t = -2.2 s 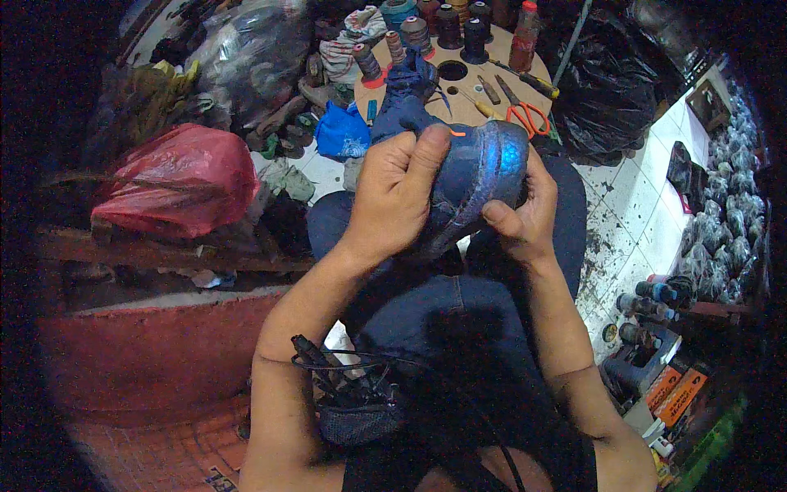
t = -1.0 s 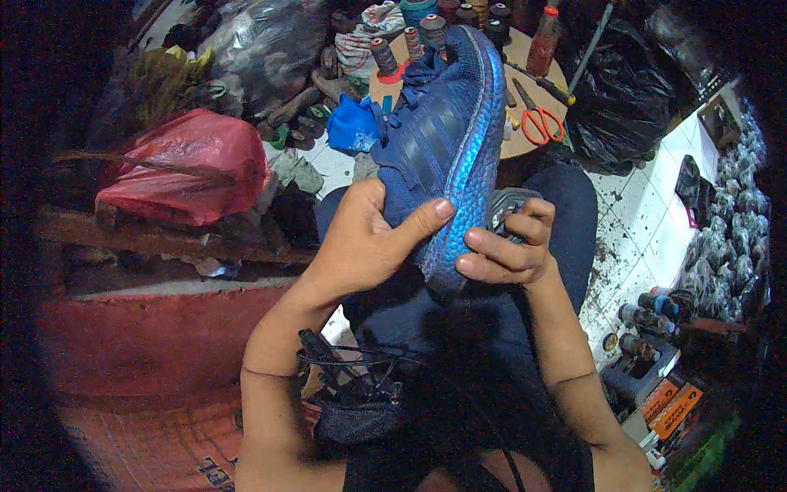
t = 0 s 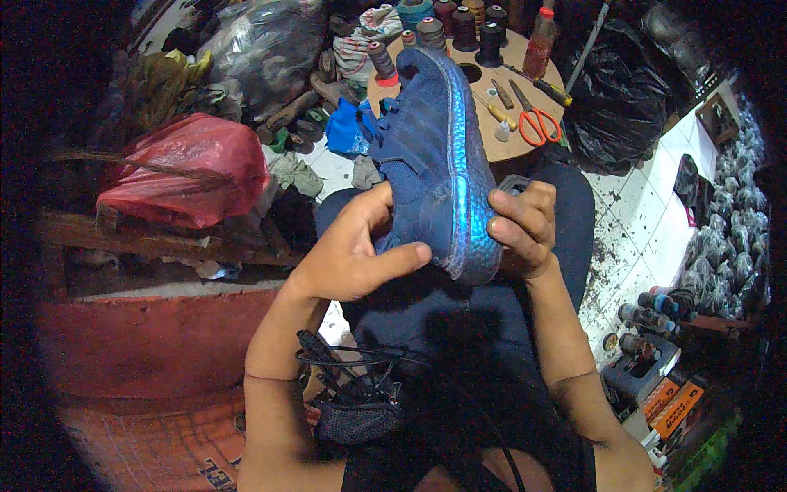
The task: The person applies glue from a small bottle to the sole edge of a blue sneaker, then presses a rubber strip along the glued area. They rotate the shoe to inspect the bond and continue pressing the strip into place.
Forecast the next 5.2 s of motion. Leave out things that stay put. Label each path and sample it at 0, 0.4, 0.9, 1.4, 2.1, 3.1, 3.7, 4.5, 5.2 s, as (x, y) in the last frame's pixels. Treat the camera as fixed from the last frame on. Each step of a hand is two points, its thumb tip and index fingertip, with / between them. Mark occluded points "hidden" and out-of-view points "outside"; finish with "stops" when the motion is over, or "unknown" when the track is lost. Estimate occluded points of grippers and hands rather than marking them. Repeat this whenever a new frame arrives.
blue sneaker: (437, 166) (427, 163) (435, 176) (428, 172) (436, 177) (438, 184) (423, 164) (418, 132) (417, 139)
gray curved rubber heel strip: (514, 187) (589, 202) (518, 209) (482, 181) (487, 195) (483, 196) (457, 166) (439, 201) (447, 206)
left hand: (426, 237)/(440, 196) (433, 194)/(429, 160) (447, 207)/(450, 185) (446, 194)/(450, 166) (451, 201)/(461, 167) (448, 213)/(450, 172) (454, 234)/(440, 171) (442, 174)/(451, 157) (416, 157)/(432, 140)
right hand: (476, 234)/(481, 223) (616, 200)/(628, 150) (480, 252)/(498, 156) (493, 226)/(486, 161) (463, 238)/(465, 155) (466, 247)/(483, 170) (469, 219)/(484, 154) (459, 242)/(496, 151) (464, 250)/(499, 151)

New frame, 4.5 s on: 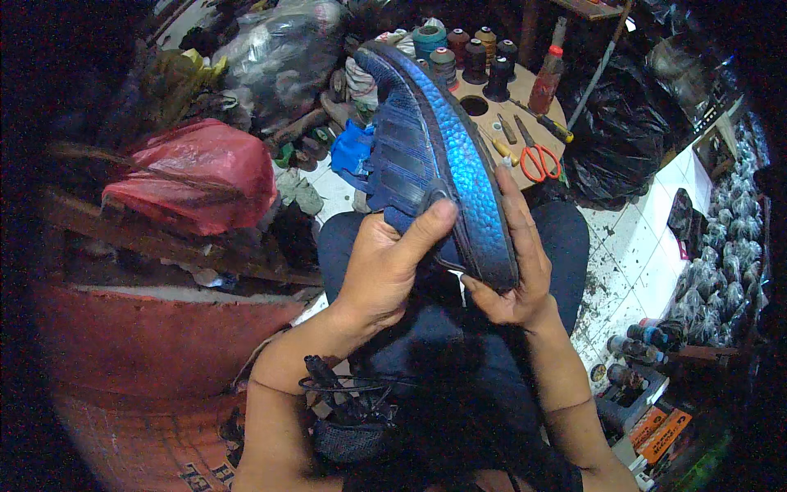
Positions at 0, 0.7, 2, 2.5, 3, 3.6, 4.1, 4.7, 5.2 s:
blue sneaker: (433, 166) (431, 173) (428, 188) (419, 180) (440, 198) (488, 237) (462, 225) (460, 214) (446, 228)
gray curved rubber heel strip: (448, 234) (454, 238) (443, 271) (460, 276) (465, 248) (497, 230) (482, 190) (490, 171) (500, 173)
left hand: (453, 208)/(461, 193) (430, 190)/(444, 174) (444, 217)/(441, 192) (442, 216)/(446, 204) (425, 194)/(461, 218) (456, 149)/(488, 172) (489, 175)/(483, 180) (467, 216)/(474, 163) (468, 203)/(489, 171)
right hand: (461, 273)/(504, 191) (466, 281)/(507, 190) (450, 305)/(497, 224) (463, 291)/(458, 243) (472, 286)/(478, 226) (519, 237)/(498, 196) (507, 166)/(492, 159) (510, 168)/(499, 140) (514, 171)/(499, 145)

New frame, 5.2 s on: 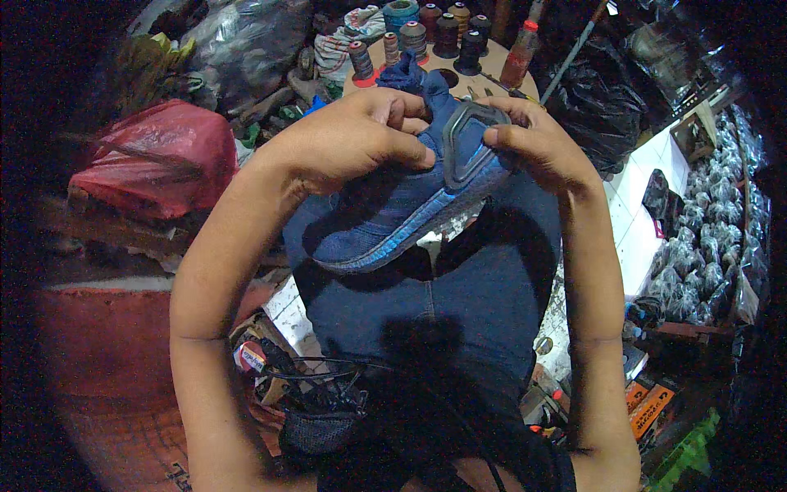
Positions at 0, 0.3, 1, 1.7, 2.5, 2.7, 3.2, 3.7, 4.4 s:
blue sneaker: (412, 197) (411, 194) (441, 128) (419, 158) (364, 142) (373, 151) (420, 210) (434, 180) (437, 146)
gray curved rubber heel strip: (469, 140) (470, 143) (472, 135) (548, 116) (515, 139) (512, 146) (557, 148) (561, 157) (563, 153)
left hand: (434, 168)/(457, 137) (437, 165)/(455, 133) (431, 195)/(430, 109) (406, 177)/(402, 143) (334, 118)/(312, 140) (347, 126)/(326, 150) (412, 186)/(412, 184) (429, 152)/(417, 158) (459, 101)/(445, 101)
right hand: (483, 138)/(467, 113) (480, 147)/(466, 114) (466, 169)/(481, 83) (558, 119)/(529, 131) (520, 156)/(503, 170) (521, 162)/(502, 175) (553, 153)/(540, 156) (572, 158)/(554, 170) (572, 160)/(557, 177)

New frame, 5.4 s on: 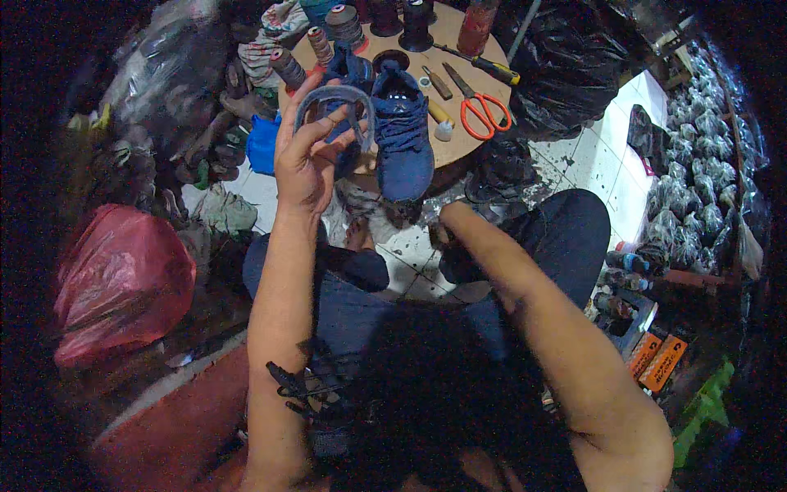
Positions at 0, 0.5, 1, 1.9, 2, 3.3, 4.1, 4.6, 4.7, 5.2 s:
gray curved rubber heel strip: (337, 108) (354, 103) (356, 98) (413, 179) (411, 179) (403, 181) (407, 205) (395, 197) (397, 198) (416, 202)
left hand: (324, 118)/(317, 80) (352, 114)/(342, 77) (366, 94)/(348, 68) (430, 173)/(434, 169) (429, 170)/(431, 167) (388, 139)/(406, 136) (414, 158)/(429, 156) (403, 154)/(421, 156) (401, 155)/(418, 156) (416, 162)/(428, 158)
right hand: (448, 249)/(456, 245) (395, 224)/(400, 215) (447, 227)/(451, 217) (434, 156)/(439, 147) (433, 156)/(438, 148) (423, 151)/(429, 147) (427, 148)/(435, 146) (416, 149)/(425, 148) (415, 149)/(426, 146) (424, 141)/(435, 139)

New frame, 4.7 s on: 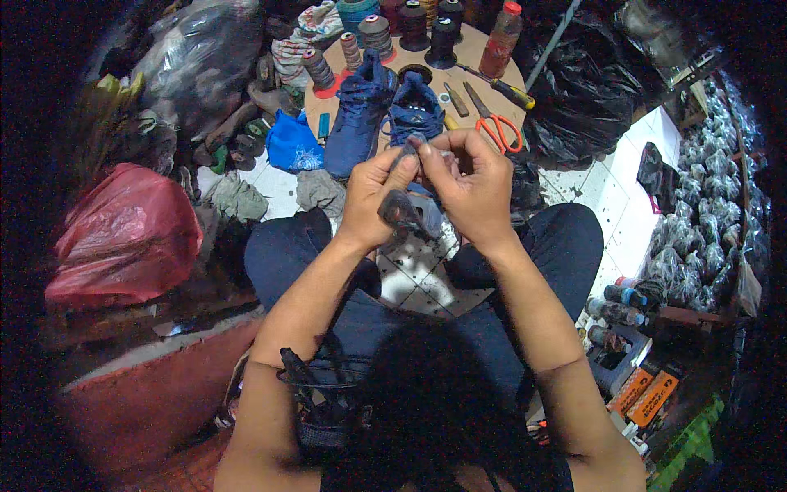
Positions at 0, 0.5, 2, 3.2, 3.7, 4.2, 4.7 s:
gray curved rubber heel strip: (405, 197) (422, 203) (399, 166) (365, 152) (384, 153) (397, 178) (383, 164)
left hand: (413, 157)/(429, 161) (426, 165)/(438, 164) (363, 134)/(385, 117) (328, 145)/(366, 122) (344, 144)/(390, 122) (359, 141)/(406, 128) (332, 133)/(380, 112)
right hand: (426, 153)/(437, 152) (435, 146)/(446, 146) (422, 165)/(427, 167) (382, 203)/(389, 195) (392, 197)/(401, 190) (408, 180)/(413, 174) (399, 214)/(406, 216)

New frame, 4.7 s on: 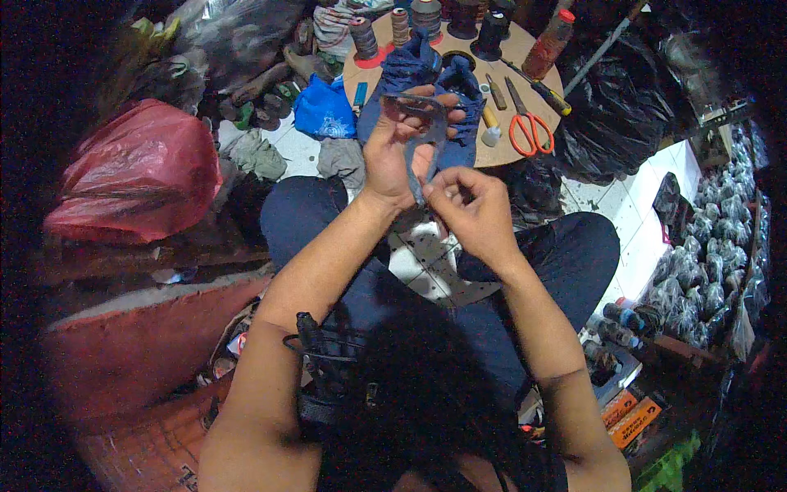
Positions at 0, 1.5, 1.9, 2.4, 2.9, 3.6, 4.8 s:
gray curved rubber heel strip: (424, 138) (439, 151) (437, 151) (448, 165) (467, 163) (411, 138) (307, 89)
left hand: (379, 97)/(428, 87) (423, 120)/(444, 128) (423, 122)/(446, 130) (440, 130)/(458, 141) (452, 140)/(470, 146) (376, 96)/(403, 88) (283, 87)/(315, 80)
right hand: (431, 190)/(436, 193) (440, 168)/(450, 159) (454, 160)/(463, 153) (463, 140)/(470, 135) (501, 124)/(507, 122) (409, 199)/(410, 191) (310, 160)/(313, 143)

